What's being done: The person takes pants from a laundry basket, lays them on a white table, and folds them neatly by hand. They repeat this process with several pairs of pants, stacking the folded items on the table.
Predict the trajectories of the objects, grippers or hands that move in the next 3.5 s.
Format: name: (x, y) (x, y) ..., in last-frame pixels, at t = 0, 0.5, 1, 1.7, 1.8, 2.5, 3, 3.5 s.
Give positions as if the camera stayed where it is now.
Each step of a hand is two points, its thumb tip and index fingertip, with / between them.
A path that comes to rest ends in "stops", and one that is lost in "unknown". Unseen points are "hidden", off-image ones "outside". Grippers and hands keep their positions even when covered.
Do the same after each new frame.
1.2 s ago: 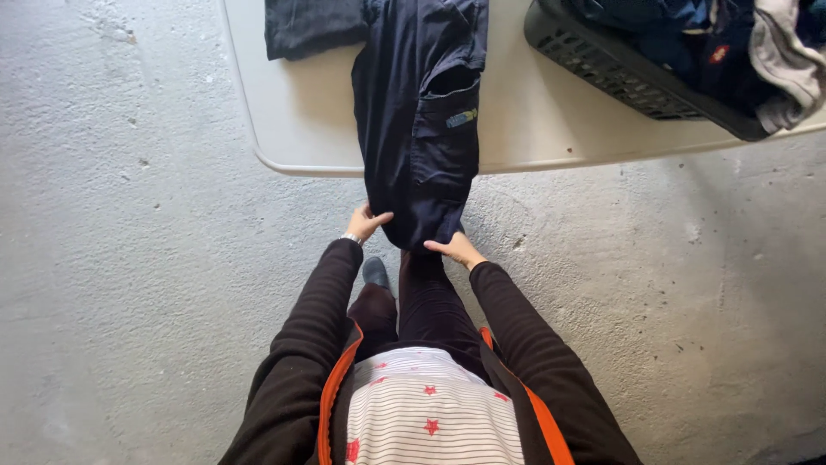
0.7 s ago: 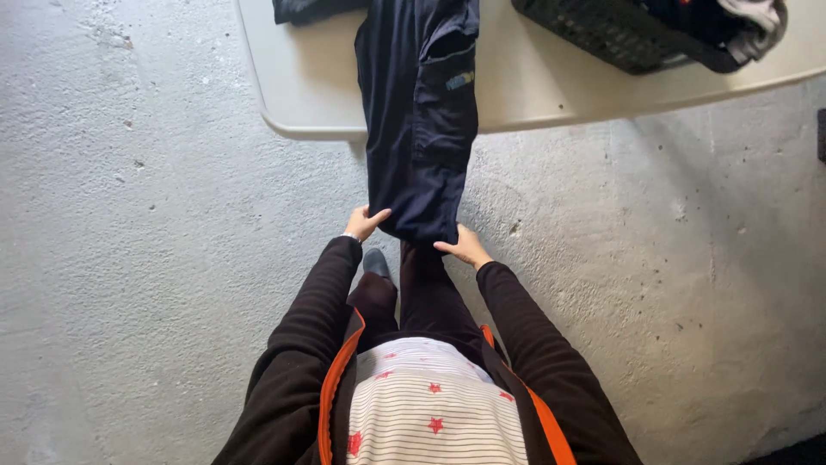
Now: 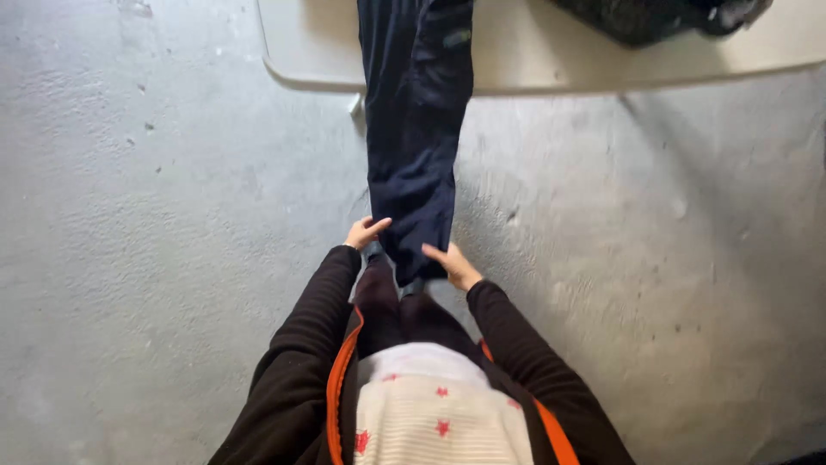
navy cargo pants: (413, 90) (414, 116) (427, 125) (434, 39) (434, 15) outside outside outside
left hand: (394, 221)/(387, 223) (401, 278)/(392, 278) (409, 282)/(395, 277) (385, 165)/(404, 148) (389, 130)/(401, 114) (436, 33)/(438, 6) (430, 33)/(422, 7) (433, 32)/outside
right hand: (414, 247)/(419, 244) (438, 266)/(442, 264) (444, 286)/(453, 275) (476, 170)/(459, 151) (473, 133)/(461, 118) outside (464, 23)/outside (424, 31)/outside

